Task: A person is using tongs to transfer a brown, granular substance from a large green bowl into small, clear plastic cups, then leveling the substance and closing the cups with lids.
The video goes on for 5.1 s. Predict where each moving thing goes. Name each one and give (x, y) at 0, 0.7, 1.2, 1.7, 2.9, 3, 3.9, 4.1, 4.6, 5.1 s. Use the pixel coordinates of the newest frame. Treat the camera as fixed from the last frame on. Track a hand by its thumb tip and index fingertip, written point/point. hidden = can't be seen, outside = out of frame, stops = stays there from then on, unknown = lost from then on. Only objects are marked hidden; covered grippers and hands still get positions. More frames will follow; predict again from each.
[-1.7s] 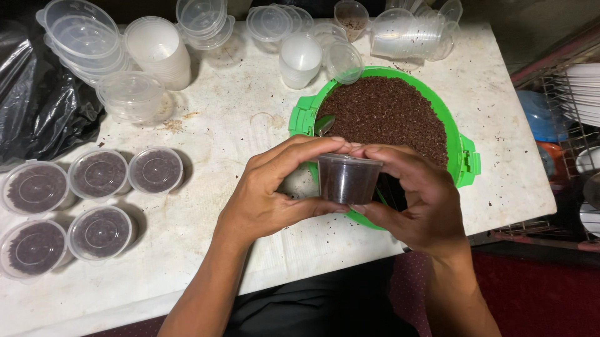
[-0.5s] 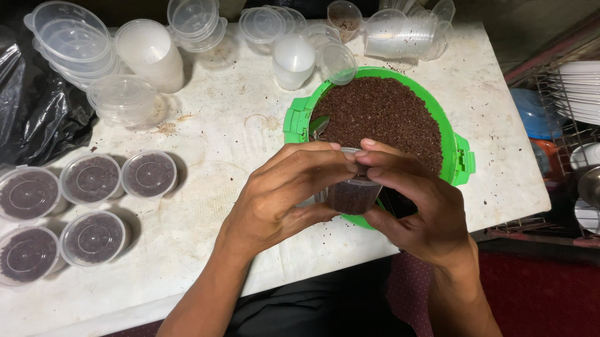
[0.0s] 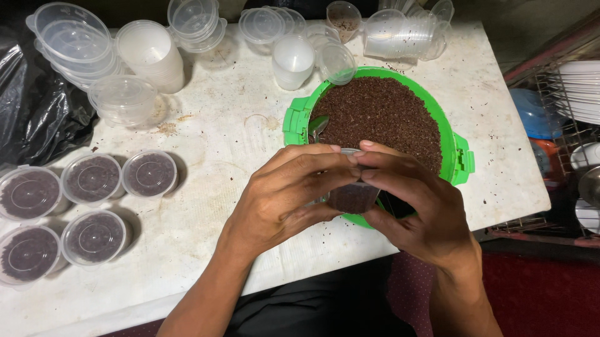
left hand: (342, 208)/(351, 172) (350, 215)/(345, 161) (352, 217)/(349, 172) (348, 215)/(355, 177) (342, 211)/(357, 174) (342, 211)/(357, 174) (348, 208)/(351, 173) (347, 207)/(353, 174) (354, 203)/(352, 170) (354, 213)/(343, 132)
right hand: (364, 200)/(362, 178) (360, 204)/(371, 170) (359, 205)/(368, 176) (364, 202)/(362, 179) (361, 203)/(371, 173) (363, 203)/(371, 174) (365, 207)/(379, 170) (367, 207)/(376, 175) (363, 205)/(378, 171) (355, 208)/(377, 196)

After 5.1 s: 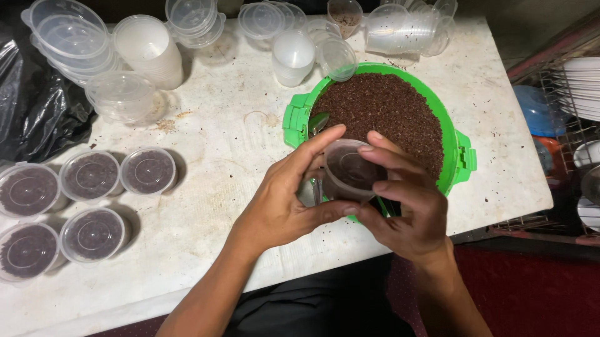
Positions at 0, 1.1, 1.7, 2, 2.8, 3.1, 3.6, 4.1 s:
lidded clear cup of brown granules: (352, 171) (358, 191) (347, 168) (347, 171) (375, 197) (377, 192) (377, 195) (376, 198)
left hand: (354, 211)/(343, 129) (363, 225)/(352, 132) (357, 204)/(345, 127) (355, 201)/(350, 141) (350, 212)/(350, 169) (351, 211)/(352, 163) (357, 217)/(358, 170) (355, 221)/(358, 181)
right hand: (354, 206)/(377, 194) (373, 167)/(362, 166) (372, 185)/(346, 159) (338, 198)/(351, 162) (370, 225)/(389, 178) (367, 217)/(392, 170) (370, 219)/(389, 177) (372, 220)/(399, 187)

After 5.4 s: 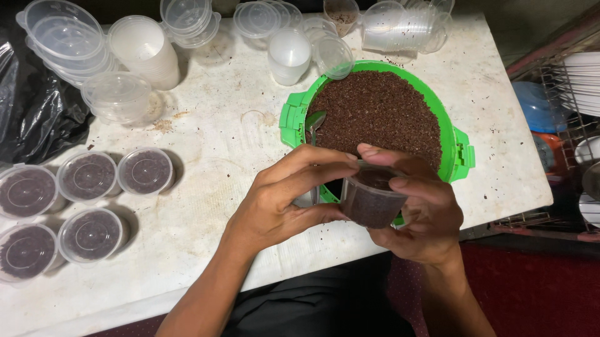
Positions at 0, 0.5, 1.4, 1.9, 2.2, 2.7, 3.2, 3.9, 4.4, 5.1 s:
lidded clear cup of brown granules: (374, 196) (320, 201) (270, 211) (268, 210) (271, 203) (272, 216) (281, 218) (284, 223) (276, 216) (282, 219)
left hand: (348, 214)/(353, 172) (296, 224)/(294, 190) (254, 238)/(232, 204) (261, 251)/(220, 184) (261, 239)/(239, 195) (227, 223)/(241, 171) (261, 229)/(255, 182) (257, 210)/(273, 196) (255, 200)/(264, 193) (273, 239)/(267, 207)
right hand: (370, 222)/(393, 185) (333, 240)/(362, 163) (282, 247)/(300, 170) (277, 247)/(297, 172) (281, 242)/(305, 166) (278, 254)/(306, 183) (307, 192)/(291, 162) (285, 189)/(284, 192) (289, 187)/(278, 178) (291, 238)/(284, 199)

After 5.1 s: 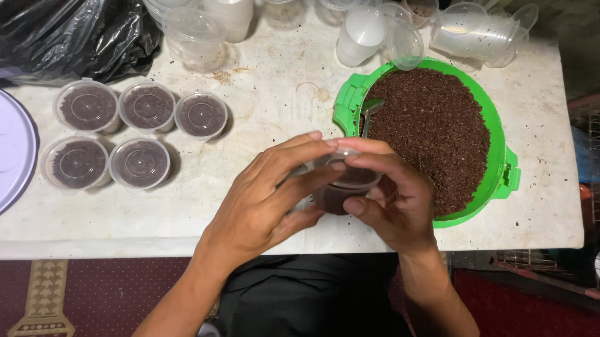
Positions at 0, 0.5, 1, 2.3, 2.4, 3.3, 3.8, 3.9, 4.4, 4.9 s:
lidded clear cup of brown granules: (345, 184) (336, 185) (336, 186) (337, 190) (337, 190) (282, 172) (258, 170) (256, 169) (218, 183) (205, 178)
left hand: (327, 203)/(337, 167) (319, 204)/(328, 170) (319, 204)/(327, 175) (323, 208)/(327, 178) (320, 207)/(326, 177) (272, 218)/(235, 149) (253, 211)/(218, 148) (242, 213)/(197, 145) (114, 204)/(104, 188) (138, 206)/(129, 193)
right hand: (351, 205)/(351, 165) (335, 216)/(356, 171) (337, 217)/(356, 173) (342, 222)/(363, 175) (342, 222)/(363, 171) (285, 209)/(307, 148) (254, 210)/(277, 138) (250, 203)/(273, 133) (214, 212)/(216, 157) (203, 209)/(201, 153)

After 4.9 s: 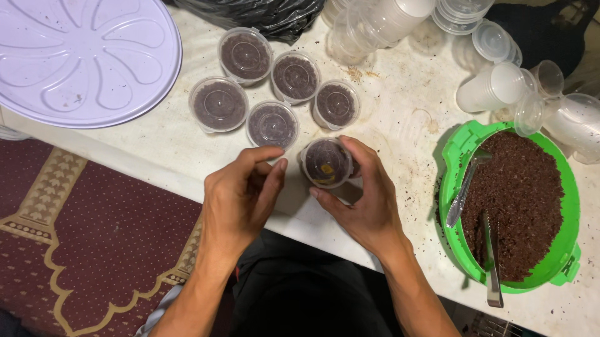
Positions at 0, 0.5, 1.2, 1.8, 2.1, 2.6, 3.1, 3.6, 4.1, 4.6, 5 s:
lidded clear cup of brown granules: (272, 126) (272, 126) (267, 129) (215, 93) stops
lidded clear cup of brown granules: (295, 77) (295, 77) (295, 77) (295, 77) (295, 77) (295, 77) (303, 77) (247, 38) stops
lidded clear cup of brown granules: (336, 105) (336, 105) (336, 105) (336, 105) (336, 105) (336, 105) (336, 105) (338, 108) (339, 111) (298, 86) (298, 86)
left hand: (283, 168)/(280, 153) (289, 168)/(289, 151) (250, 141)/(245, 135) (187, 104)/(184, 91) (232, 140)/(232, 131) (305, 129)/(300, 108) (319, 120)/(296, 82) (278, 90)/(249, 46) (314, 126)/(306, 104) (292, 140)/(284, 120) (300, 152)/(292, 133)
right hand: (315, 191)/(345, 140) (317, 192)/(330, 154) (292, 134)/(289, 121) (256, 112)/(222, 98) (356, 97)/(342, 72) (360, 101)/(369, 82) (329, 68)/(319, 60) (291, 51)/(270, 33) (366, 100)/(363, 86) (322, 91)/(322, 75) (337, 113)/(329, 108)

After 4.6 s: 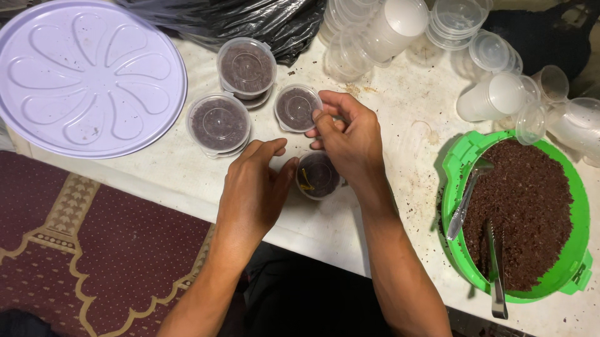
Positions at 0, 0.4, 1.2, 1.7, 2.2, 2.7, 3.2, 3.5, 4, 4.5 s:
lidded clear cup of brown granules: (317, 175) (318, 177) (318, 105) (300, 95) stops
left hand: (291, 162)/(284, 142) (300, 173)/(292, 154) (316, 148)/(287, 105) (314, 144)/(270, 101) (376, 181)/(379, 150) (510, 146)/(511, 126) (542, 174)/(549, 157) (547, 175)/(558, 159) (556, 179)/(560, 161) (599, 210)/outside
right hand: (319, 114)/(319, 97) (333, 135)/(326, 130) (344, 99)/(337, 96) (325, 93)/(321, 89) (415, 141)/(403, 138) (552, 177)/(547, 166) (581, 202)/(575, 187) (558, 190)/(558, 165) (574, 201)/(566, 182) (599, 206)/outside

